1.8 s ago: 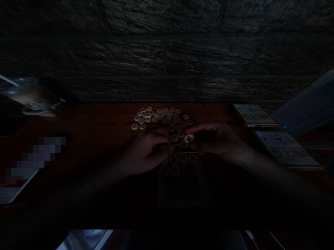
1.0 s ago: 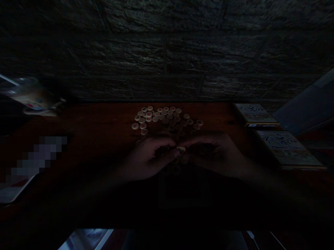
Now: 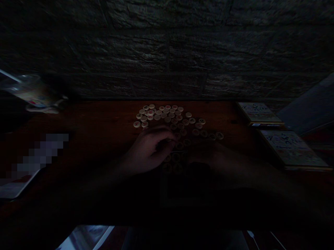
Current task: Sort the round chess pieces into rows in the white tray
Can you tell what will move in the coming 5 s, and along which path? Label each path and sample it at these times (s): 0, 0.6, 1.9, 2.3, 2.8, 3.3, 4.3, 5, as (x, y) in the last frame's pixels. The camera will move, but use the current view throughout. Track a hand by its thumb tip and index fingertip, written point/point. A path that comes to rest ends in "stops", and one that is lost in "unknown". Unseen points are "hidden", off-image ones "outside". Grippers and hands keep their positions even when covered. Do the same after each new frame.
round wooden chess piece: hidden hidden hidden hidden hidden hidden (179, 126) (179, 136)
left hand: (172, 142)/(178, 145) (172, 142)/(178, 143) (172, 142)/(177, 144) (173, 142)/(178, 144) (171, 140)/(176, 141) (171, 140)/(175, 142) (176, 134)/(178, 138) (178, 141)/(180, 134)
right hand: (194, 177)/(188, 173) (194, 172)/(192, 174) (195, 171)/(194, 173) (207, 131)/(205, 138) (203, 140)/(198, 136) (209, 155)/(198, 146) (178, 137)/(179, 128) (181, 141)/(181, 135)

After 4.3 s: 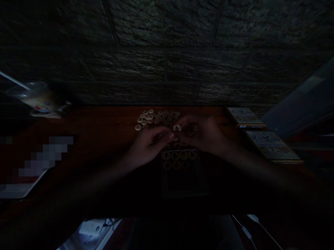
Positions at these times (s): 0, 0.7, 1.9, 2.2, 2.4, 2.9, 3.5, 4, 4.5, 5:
round wooden chess piece: (177, 128) (177, 136) (181, 137) (182, 141) (182, 142) (179, 137) (178, 137) (177, 137) (180, 140) (185, 134)
left hand: (175, 134)/(176, 139) (176, 141)/(178, 135) (177, 140)/(180, 138) (180, 144)/(179, 137) (181, 147)/(179, 137) (178, 140)/(180, 135) (178, 137)/(182, 132) (178, 142)/(180, 133) (180, 140)/(178, 132) (178, 139)/(178, 131)
right hand: (177, 137)/(177, 130) (179, 141)/(179, 136) (179, 144)/(179, 135) (181, 145)/(182, 141) (183, 143)/(180, 145) (181, 144)/(179, 136) (181, 144)/(175, 142) (181, 140)/(174, 140) (181, 149)/(178, 137) (188, 143)/(183, 132)

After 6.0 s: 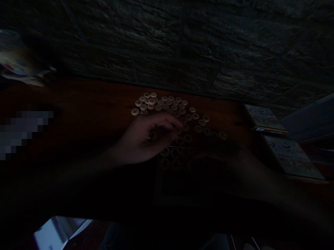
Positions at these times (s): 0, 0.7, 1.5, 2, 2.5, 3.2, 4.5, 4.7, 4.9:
left hand: (177, 135)/(182, 128) (175, 136)/(182, 131) (174, 136)/(181, 131) (171, 122)/(173, 126) (171, 124)/(172, 129) (169, 121)/(171, 124) (157, 117)/(165, 116) (158, 117)/(165, 116) (159, 118)/(166, 117)
right hand: (200, 172)/(192, 167) (197, 169)/(188, 164) (199, 169)/(192, 169) (228, 117)/(221, 121) (225, 117)/(217, 119) (223, 119)/(216, 122) (223, 116)/(212, 123) (227, 112)/(212, 122) (223, 114)/(212, 123)

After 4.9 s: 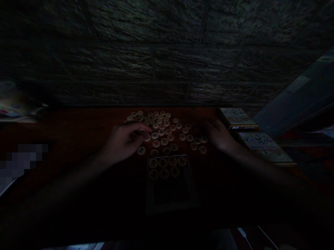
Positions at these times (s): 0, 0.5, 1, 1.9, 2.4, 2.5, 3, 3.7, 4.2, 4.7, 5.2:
round wooden chess piece: (189, 138) (189, 138) (190, 138) (181, 139) (161, 140) (162, 141) (165, 146) (168, 156) (166, 153) (169, 155) (165, 154)
left hand: (145, 134)/(152, 132) (146, 134)/(152, 132) (147, 135)/(152, 133) (156, 141)/(160, 139) (162, 143)/(164, 138) (163, 146)/(167, 140) (166, 149)/(169, 147) (170, 160)/(173, 157) (169, 159)/(175, 152) (168, 159)/(172, 150) (167, 156)/(170, 150)
right hand: (201, 120)/(195, 129) (190, 134)/(186, 131) (188, 143)/(187, 140) (179, 141)/(175, 138) (163, 143)/(162, 135) (166, 146)/(165, 138) (170, 152)/(167, 145) (166, 152)/(172, 151) (168, 154)/(170, 151) (168, 162)/(169, 155) (168, 164)/(165, 151)

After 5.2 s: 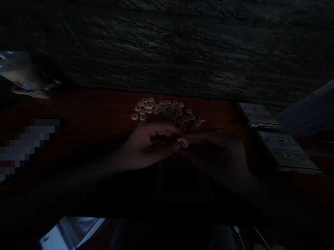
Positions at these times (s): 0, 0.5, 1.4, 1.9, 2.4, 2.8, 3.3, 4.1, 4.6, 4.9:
round wooden chess piece: (182, 143) (182, 142) (186, 141) (186, 145) (185, 141) (184, 137) (186, 144) (202, 128) (197, 162) (197, 163)
left hand: (182, 146)/(185, 141) (181, 147)/(186, 131) (181, 147)/(186, 139) (182, 149)/(188, 139) (183, 146)/(188, 135) (183, 143)/(185, 143) (183, 146)/(183, 151) (174, 136)/(175, 141) stops
right hand: (182, 155)/(182, 140) (183, 154)/(181, 140) (187, 152)/(183, 146) (183, 155)/(182, 148) (184, 153)/(187, 140) (189, 145)/(187, 148) (186, 153)/(182, 139) (206, 141)/(199, 127) (206, 168)/(197, 163) (204, 168)/(196, 162)

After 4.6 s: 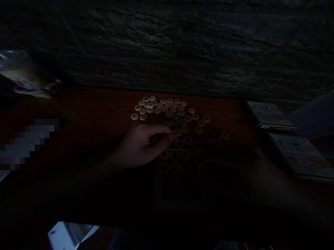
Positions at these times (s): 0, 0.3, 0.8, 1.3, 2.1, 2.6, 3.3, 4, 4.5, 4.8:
round wooden chess piece: (225, 136) (225, 136) (225, 136) (225, 136) (225, 136) (225, 136) (225, 134) (221, 119) (185, 132) (182, 136)
left hand: (174, 136)/(172, 144) (174, 137)/(174, 143) (173, 140)/(174, 145) (174, 140)/(175, 144) (174, 140)/(176, 145) (173, 139)/(176, 144) (173, 139)/(175, 143) (172, 134)/(173, 139) (180, 139)/(178, 136) (180, 141)/(182, 139)
right hand: (210, 174)/(200, 168) (208, 174)/(199, 167) (211, 179)/(199, 169) (212, 177)/(198, 167) (211, 175)/(199, 177) (237, 128)/(228, 134) (227, 136)/(220, 134) (218, 122)/(220, 116) (181, 134)/(182, 127) (185, 143)/(183, 132)

